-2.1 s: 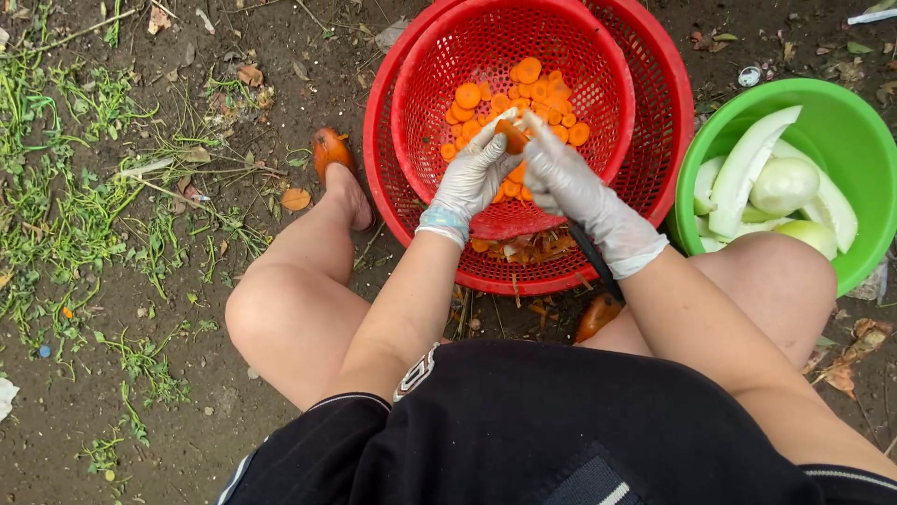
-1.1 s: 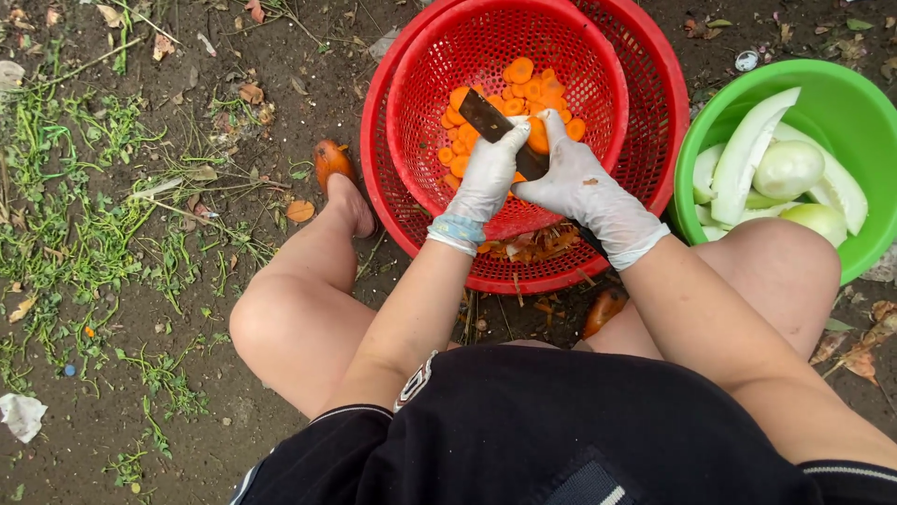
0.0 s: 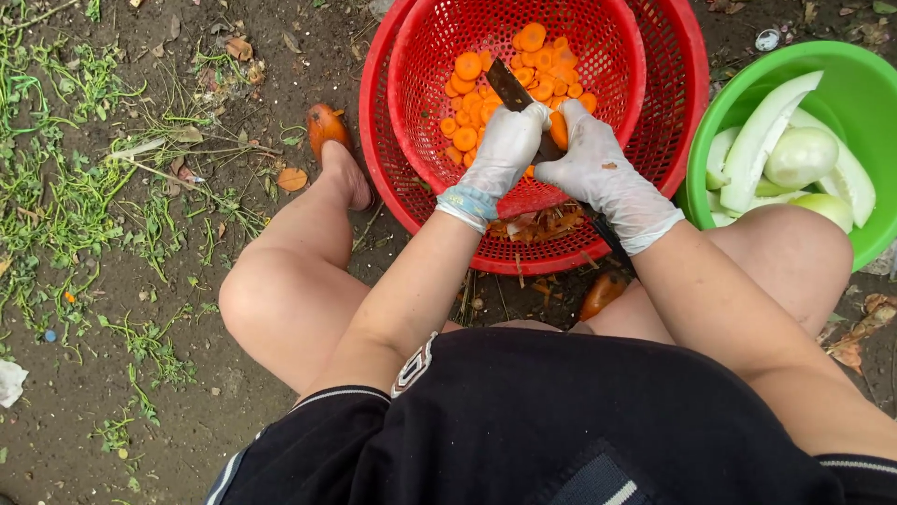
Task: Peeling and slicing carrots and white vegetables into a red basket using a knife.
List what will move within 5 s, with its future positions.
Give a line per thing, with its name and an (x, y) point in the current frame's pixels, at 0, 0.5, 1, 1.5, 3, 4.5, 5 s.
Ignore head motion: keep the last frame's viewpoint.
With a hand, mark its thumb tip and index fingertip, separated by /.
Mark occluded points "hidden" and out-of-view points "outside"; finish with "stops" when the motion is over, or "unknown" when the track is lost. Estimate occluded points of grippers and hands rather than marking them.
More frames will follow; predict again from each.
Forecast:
dark-bladed knife with black handle: (547, 143) (541, 152) (537, 156) (540, 155) (572, 146) (560, 129) (552, 136)
carrot stub: (558, 130) (552, 142) (548, 146) (548, 141) (530, 94) (565, 102) (563, 112)
left hand: (541, 114)/(544, 127) (535, 115)/(528, 139) (532, 120)/(526, 141) (531, 115)/(530, 134) (518, 102)/(532, 78) (550, 87)/(561, 87) (545, 99)/(553, 104)
right hand: (535, 171)/(556, 131) (536, 173)/(559, 155) (519, 183)/(550, 153) (518, 169)/(551, 154) (570, 93)/(559, 159) (527, 148)/(568, 91) (525, 163)/(558, 89)

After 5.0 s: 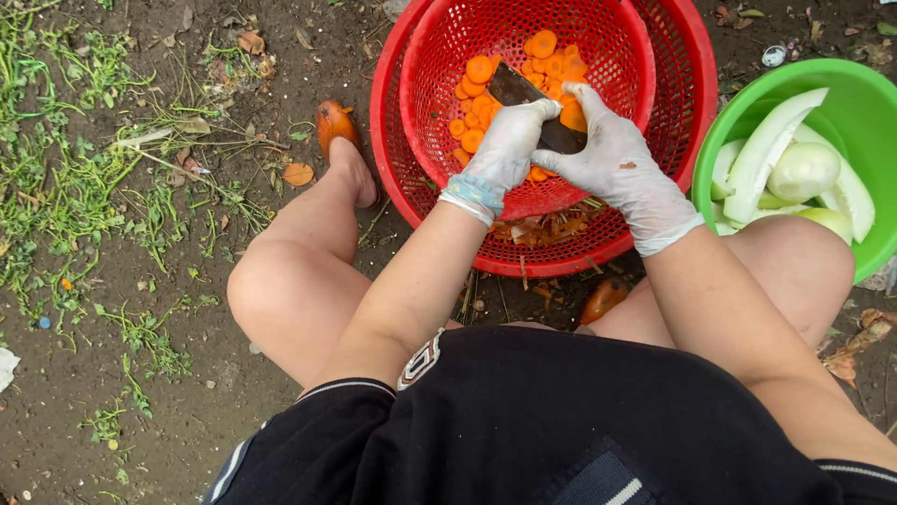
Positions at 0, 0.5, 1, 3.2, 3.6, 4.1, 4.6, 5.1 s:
dark-bladed knife with black handle: (562, 137) (564, 141) (577, 135) outside (673, 88) (674, 100) (849, 99) outside
carrot stub: (572, 115) (573, 123) (585, 118) (561, 55) (668, 51) (684, 82) (545, 62) (460, 141)
long white vegetable wedge: (764, 149) (764, 149) (764, 149) (764, 149) (764, 149) (764, 149) (764, 149) (744, 182)
left hand: (555, 101)/(563, 107) (558, 108)/(563, 117) (572, 99)/(573, 117) (566, 68)/(554, 60) (637, 91)/(642, 72) (640, 119)/(654, 112) (550, 101)/(509, 50) (746, 182)/(731, 125)
right hand: (534, 163)/(570, 91) (537, 158)/(584, 124) (545, 150)/(598, 120) outside (645, 98)/(698, 20) (641, 114)/(678, 79) outside/(840, 16) outside

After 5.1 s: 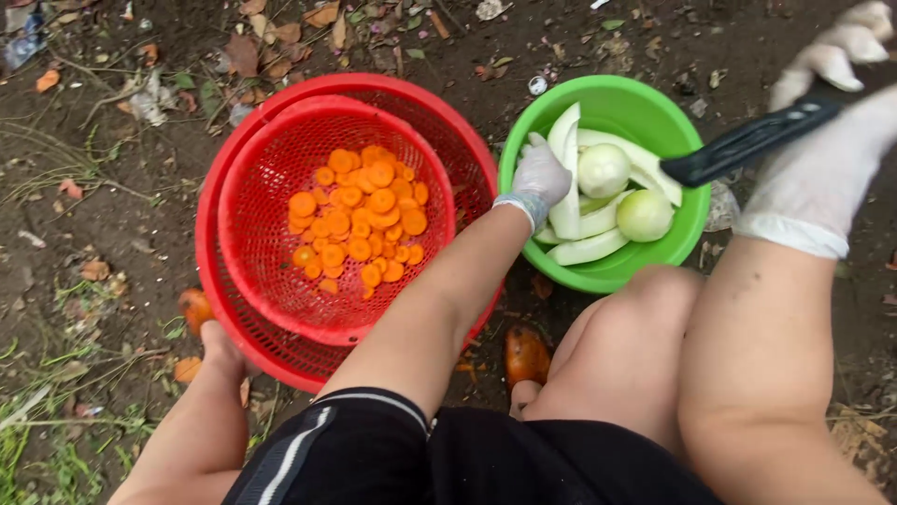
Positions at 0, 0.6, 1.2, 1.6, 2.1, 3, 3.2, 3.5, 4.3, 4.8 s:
dark-bladed knife with black handle: (813, 109) (744, 83) (372, 195) (334, 190) (350, 148) (355, 193) (353, 152) (346, 183) (388, 172) (354, 169)
long white vegetable wedge: (563, 168) (574, 145) (374, 249) (359, 258) (385, 254) (364, 247) (377, 251) (364, 246) (368, 246) (377, 247)
left hand: (564, 168)/(527, 133) (572, 143)/(573, 127) (378, 245)/(363, 203) (361, 251)/(353, 214) (395, 249)/(372, 209) (368, 233)/(346, 196) (385, 243)/(365, 197) (368, 234)/(347, 195) (376, 241)/(357, 192) (383, 237)/(362, 195)
right hand: outside/(852, 13) outside (356, 200)/(353, 125) (330, 227)/(324, 148) (329, 163)/(360, 148) (347, 221)/(353, 155) (336, 179)/(362, 166) (336, 206)/(347, 170) (346, 158)/(379, 167) (356, 184)/(381, 165)

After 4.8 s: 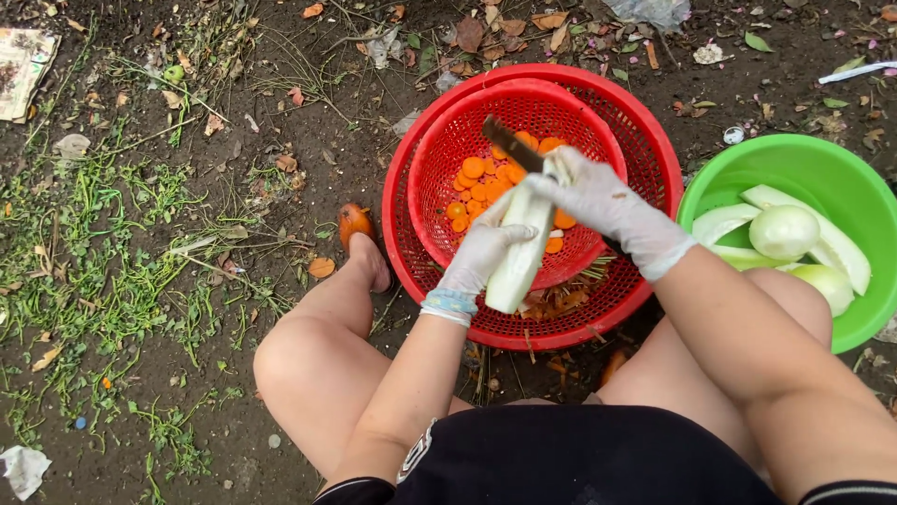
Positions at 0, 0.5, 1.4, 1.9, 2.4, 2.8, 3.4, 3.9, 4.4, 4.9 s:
dark-bladed knife with black handle: (535, 163) (537, 159) (529, 194) (546, 186) (515, 201) (556, 183) (529, 169) (506, 186) (546, 208) (504, 214)
long white vegetable wedge: (523, 241) (527, 242) (507, 238) (509, 238) (495, 235) (519, 242) (512, 243) (509, 244) (490, 234) (479, 249)
left hand: (533, 235)/(526, 189) (536, 236)/(533, 192) (514, 225)/(513, 183) (519, 231)/(520, 185) (500, 218)/(500, 183) (530, 239)/(527, 186) (520, 238)/(517, 194) (516, 229)/(520, 199) (504, 211)/(499, 201) (492, 226)/(488, 209)
right hand: (535, 177)/(557, 169) (537, 173)/(558, 171) (529, 222)/(553, 153) (525, 168)/(526, 182) (514, 223)/(532, 162) (530, 155)/(535, 161) (524, 170)/(530, 170) (505, 202)/(524, 184) (521, 195)/(561, 155) (498, 232)/(510, 186)

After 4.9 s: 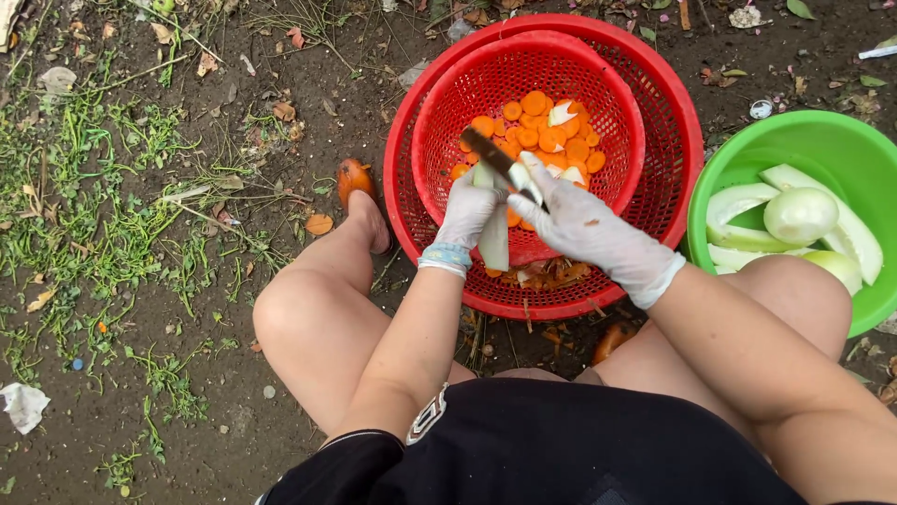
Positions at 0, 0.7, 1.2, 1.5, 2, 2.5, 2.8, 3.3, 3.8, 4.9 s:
dark-bladed knife with black handle: (523, 181) (526, 162) (504, 176) (552, 162) (528, 162) (517, 203) (513, 159) (521, 196) (554, 197) (519, 195)
long white vegetable wedge: (492, 217) (501, 197) (501, 196) (518, 175) (519, 176) (495, 229) (518, 172) (504, 228) (506, 207) (499, 211)
left hand: (508, 194)/(504, 175) (531, 185)/(522, 161) (516, 160)/(516, 156) (542, 183)/(526, 156) (531, 171)/(522, 167) (513, 171)/(513, 166) (524, 176)/(514, 174) (529, 179)/(529, 161) (528, 169)/(518, 158) (513, 169)/(511, 148)
right hand: (515, 200)/(531, 150) (517, 174)/(518, 165) (513, 206)/(539, 160) (528, 149)/(529, 130) (517, 174)/(542, 141) (520, 230)/(545, 183) (516, 174)/(539, 148) (526, 224)/(538, 186) (527, 164)/(524, 177) (521, 234)/(542, 177)

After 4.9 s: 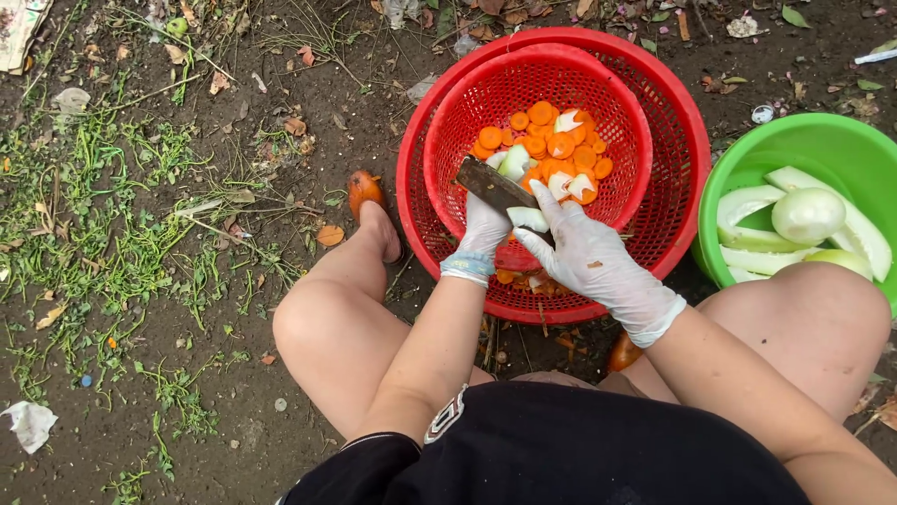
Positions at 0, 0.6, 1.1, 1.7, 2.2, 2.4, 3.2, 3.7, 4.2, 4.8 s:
dark-bladed knife with black handle: (519, 201) (519, 167) (525, 155) (520, 161) (518, 184) (545, 169) (514, 208) (558, 165) (553, 181) (520, 191)
long white vegetable wedge: (499, 217) (511, 178) (517, 183) (515, 183) (510, 188) (519, 178) (501, 209) (530, 184) (523, 181) (504, 215)
left hand: (511, 176)/(510, 156) (526, 182)/(515, 156) (538, 195)/(520, 163) (533, 185)/(521, 163) (531, 180)/(523, 172) (532, 191)/(521, 165) (518, 183)/(508, 181) (540, 193)/(530, 173) (535, 183)/(528, 177) (542, 194)/(538, 163)
right hand: (521, 239)/(541, 183) (518, 180)/(537, 137) (525, 179)/(536, 140) (522, 187)/(528, 155) (521, 205)/(528, 167) (526, 167)/(533, 153) (519, 233)/(533, 191) (546, 149)/(557, 148) (552, 186)/(565, 171) (523, 204)/(531, 167)

